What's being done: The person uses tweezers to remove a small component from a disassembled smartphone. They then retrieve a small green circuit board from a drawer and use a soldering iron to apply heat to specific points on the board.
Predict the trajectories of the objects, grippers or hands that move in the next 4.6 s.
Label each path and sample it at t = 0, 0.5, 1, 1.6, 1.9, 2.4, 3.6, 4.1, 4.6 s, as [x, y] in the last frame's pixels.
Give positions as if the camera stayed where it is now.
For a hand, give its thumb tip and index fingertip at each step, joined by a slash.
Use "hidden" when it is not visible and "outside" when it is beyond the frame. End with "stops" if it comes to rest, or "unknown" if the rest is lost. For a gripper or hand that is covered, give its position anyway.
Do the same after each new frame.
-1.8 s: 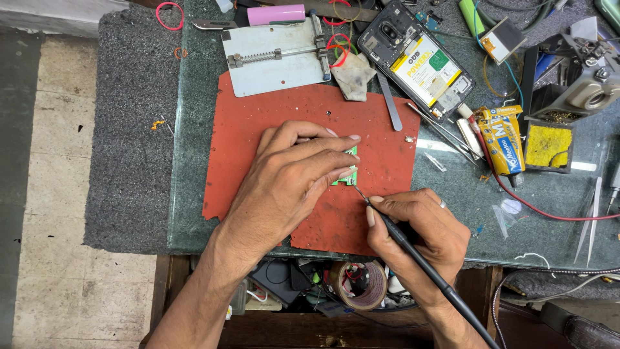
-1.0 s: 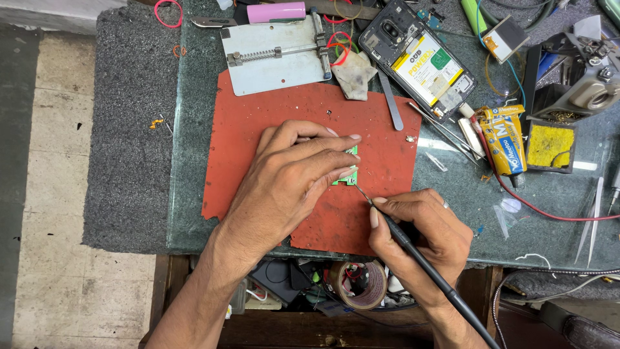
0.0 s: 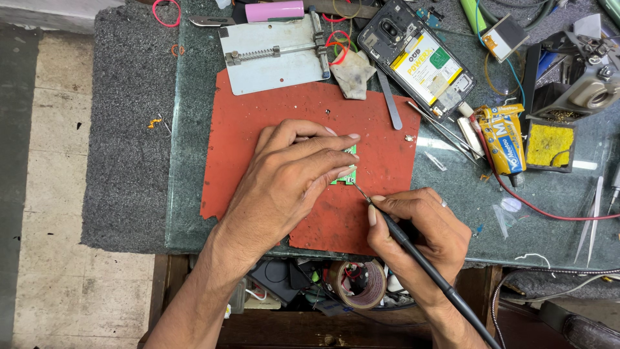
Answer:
black soldering iron: [424, 265] [431, 265] [453, 254] [454, 255] [453, 255] [454, 256] [447, 261] stops
left hand: [332, 179]/[353, 162] [337, 176]/[352, 160] [340, 192]/[332, 137] [339, 198]/[344, 143] [340, 196]/[346, 141] [338, 194]/[344, 131] [336, 192]/[344, 150] stops
right hand: [372, 213]/[380, 206] [380, 212]/[391, 205] [409, 201]/[410, 202] [408, 201]/[411, 200] [407, 200]/[412, 197] [407, 199]/[407, 199] [398, 205]/[404, 198] [393, 207]/[404, 196] [391, 207]/[398, 198]

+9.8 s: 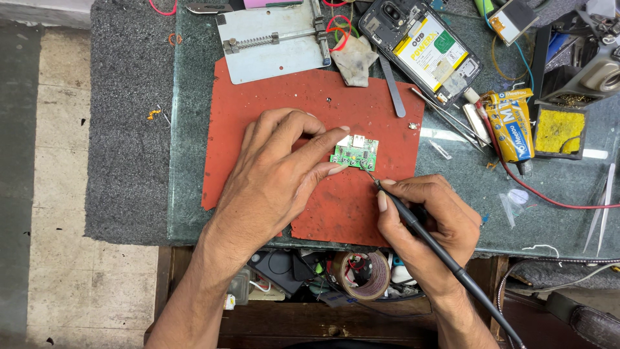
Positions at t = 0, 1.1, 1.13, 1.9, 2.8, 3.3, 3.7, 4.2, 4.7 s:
black soldering iron: [442, 254] [438, 256] [439, 256] [440, 258] [443, 258] [443, 259] [443, 258] [446, 259] [453, 259]
right hand: [383, 197]/[391, 187] [383, 197]/[390, 185] [382, 197]/[390, 185] [382, 198]/[392, 184] [385, 198]/[393, 187] [388, 198]/[396, 186] [385, 198]/[395, 186] [385, 197]/[395, 185] [399, 197]/[407, 188]

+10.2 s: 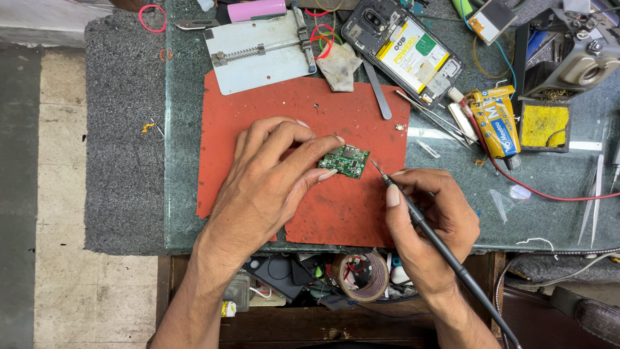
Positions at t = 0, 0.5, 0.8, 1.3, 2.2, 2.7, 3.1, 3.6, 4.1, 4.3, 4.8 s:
small green circuit board: [344, 161] [344, 162] [345, 162] [343, 162] [342, 165] [341, 165] [341, 165] [341, 164] [342, 164] [341, 158] [334, 148]
black soldering iron: [443, 250] [444, 250] [448, 248] [438, 252] [436, 247] [434, 247] [433, 249] [429, 251] [439, 244] [448, 235] [433, 254]
left hand: [327, 180]/[339, 142] [326, 178]/[337, 142] [331, 189]/[336, 147] [333, 192]/[328, 153] [339, 199]/[326, 158] [339, 201]/[327, 158] [339, 201]/[327, 158] [337, 200]/[326, 158] [336, 198]/[326, 159] [338, 187]/[321, 153] [328, 172]/[316, 131]
right hand: [393, 189]/[401, 180] [393, 190]/[400, 181] [390, 190]/[401, 181] [386, 195]/[393, 184] [383, 190]/[391, 185] [381, 190]/[389, 185] [378, 192]/[387, 186] [376, 194]/[386, 187] [391, 192]/[400, 185] [408, 185]/[418, 176] [396, 194]/[406, 190]

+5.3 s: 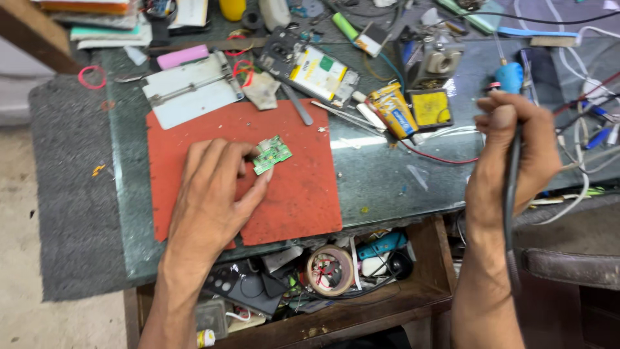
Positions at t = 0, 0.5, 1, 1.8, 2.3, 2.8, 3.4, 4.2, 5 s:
small green circuit board: [271, 154] [271, 154] [266, 153] [268, 153] [273, 153] [274, 158] [269, 160] [251, 164] [251, 168]
black soldering iron: [512, 179] [582, 74] hidden hidden [506, 167] [382, 194] [375, 186] [376, 197] [352, 219]
left hand: [267, 176]/[256, 155] [265, 174]/[254, 153] [268, 176]/[250, 142] [268, 176]/[255, 144] [271, 177]/[257, 143] [271, 179]/[258, 146] [251, 174]/[259, 143] [248, 190]/[250, 136] [259, 192]/[252, 148]
right hand: [501, 107]/[494, 103] [556, 87]/[579, 70] [510, 85]/[515, 101] [562, 76]/[568, 72] [492, 132]/[505, 118] [342, 158]/[348, 146] [326, 165]/[332, 160] [325, 179]/[325, 167] [303, 199]/[302, 188]

